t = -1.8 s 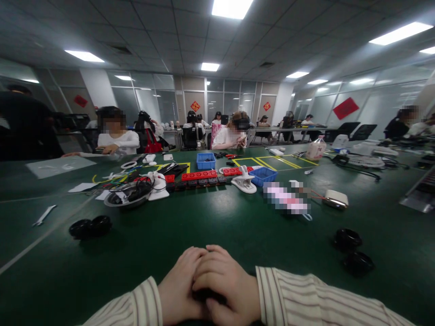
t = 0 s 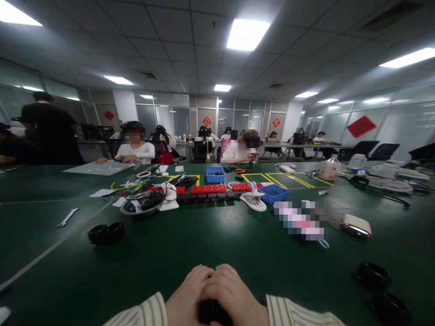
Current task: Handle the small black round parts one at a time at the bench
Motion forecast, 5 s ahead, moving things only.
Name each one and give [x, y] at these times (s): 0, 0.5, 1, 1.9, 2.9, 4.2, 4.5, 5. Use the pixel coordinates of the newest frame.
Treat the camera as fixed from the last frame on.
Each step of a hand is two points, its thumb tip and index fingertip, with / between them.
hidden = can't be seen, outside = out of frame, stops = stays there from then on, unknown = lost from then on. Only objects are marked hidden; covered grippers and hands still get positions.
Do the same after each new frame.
small black round part: [213, 310] [214, 303] [214, 313] [217, 321] [217, 321] [213, 310] [214, 317] [215, 316]
left hand: outside/[225, 290] [215, 314]/[217, 291] outside/[222, 287] outside/[225, 300] outside/[226, 290] outside/[219, 298] outside/[219, 307] outside/[226, 290]
right hand: outside/[201, 302] [206, 322]/[207, 293] outside/[200, 306] outside/[203, 323] outside/[201, 321] [205, 325]/[205, 301] outside/[207, 323] outside/[203, 307]

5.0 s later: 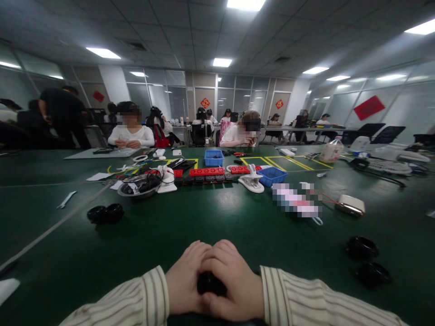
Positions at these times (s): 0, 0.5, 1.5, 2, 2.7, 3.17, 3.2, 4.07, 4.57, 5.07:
left hand: [217, 310]/[222, 262] [209, 298]/[215, 277] [212, 298]/[218, 273] [215, 301]/[220, 255] [211, 304]/[221, 274] [217, 302]/[223, 261] [216, 299]/[222, 263] [219, 301]/[218, 269] [209, 297]/[210, 281] [218, 312]/[221, 269]
right hand: [205, 300]/[200, 277] [210, 293]/[203, 283] [217, 306]/[205, 302] [209, 305]/[202, 287] [217, 312]/[214, 311] [200, 293]/[207, 271] [200, 292]/[207, 272] [205, 296]/[203, 275] [214, 297]/[205, 292] [206, 298]/[202, 277]

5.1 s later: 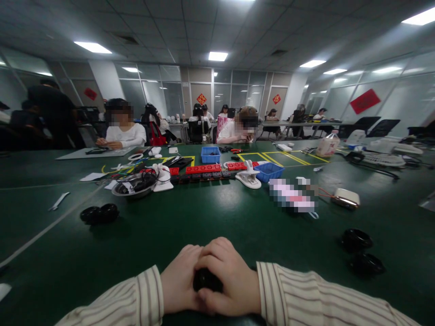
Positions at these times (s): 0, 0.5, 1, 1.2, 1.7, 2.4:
small black round part: [207, 281] [206, 286] [207, 285] [207, 276] [199, 279] [206, 280]
left hand: [215, 308]/[217, 266] [205, 298]/[211, 278] [214, 309]/[218, 269] [212, 299]/[215, 268] [210, 303]/[209, 279] [209, 295]/[212, 274]
right hand: [201, 296]/[197, 275] [208, 296]/[200, 291] [202, 298]/[197, 281] [199, 287]/[201, 271] [212, 304]/[204, 302] [201, 290]/[202, 277]

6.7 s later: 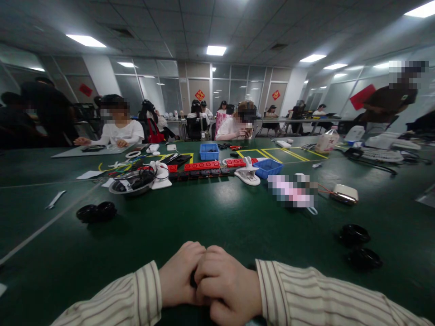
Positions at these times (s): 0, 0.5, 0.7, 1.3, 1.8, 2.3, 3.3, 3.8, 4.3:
small black round part: [197, 279] [206, 275] [206, 277] [207, 280] [204, 282] [206, 276] [205, 280] [203, 285] [200, 280]
left hand: [210, 299]/[211, 274] [214, 297]/[212, 267] [207, 288]/[207, 273] unknown
right hand: [210, 308]/[203, 303] [197, 289]/[199, 270] [202, 286]/[200, 277] [200, 296]/[199, 279] [207, 295]/[201, 291] [198, 290]/[199, 271] [197, 295]/[196, 278] [203, 303]/[199, 294] [202, 304]/[194, 301]

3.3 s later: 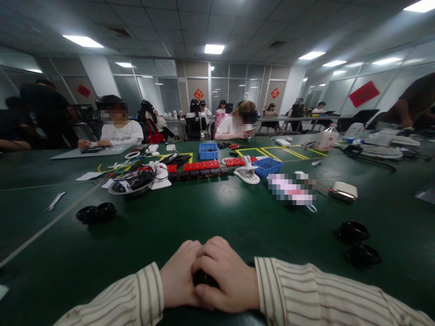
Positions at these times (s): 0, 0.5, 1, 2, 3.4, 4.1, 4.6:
small black round part: [205, 279] [203, 284] [201, 278] [196, 268] [207, 241] [206, 245] [203, 250]
left hand: [215, 306]/[215, 267] [203, 296]/[209, 273] [214, 306]/[213, 267] [205, 284]/[207, 256] [216, 258]/[209, 245] [214, 262]/[212, 242] [212, 264]/[212, 239]
right hand: [197, 294]/[196, 277] [203, 301]/[199, 293] [202, 303]/[194, 300] [198, 274]/[197, 269] [200, 238]/[206, 237] [198, 247]/[203, 241] [208, 253]/[198, 255]

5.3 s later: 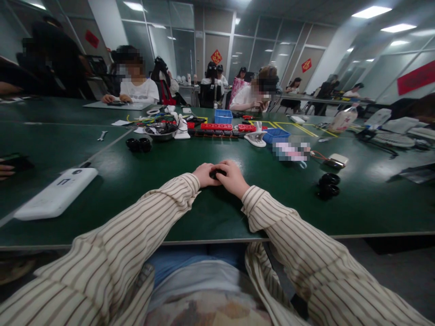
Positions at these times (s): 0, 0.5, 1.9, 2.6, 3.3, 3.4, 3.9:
small black round part: [217, 174] [219, 173] [216, 164] [215, 154] stops
left hand: [220, 183]/[219, 175] [221, 184]/[220, 174] [215, 174]/[215, 168] [218, 163]/[215, 156] [217, 164]/[217, 156] [218, 164]/[218, 154] [214, 163]/[215, 157]
right hand: [218, 173]/[212, 170] [215, 172]/[215, 168] [214, 163]/[212, 159] [214, 148]/[215, 148] [214, 150]/[213, 147] [213, 149]/[215, 146] [214, 153]/[212, 150]

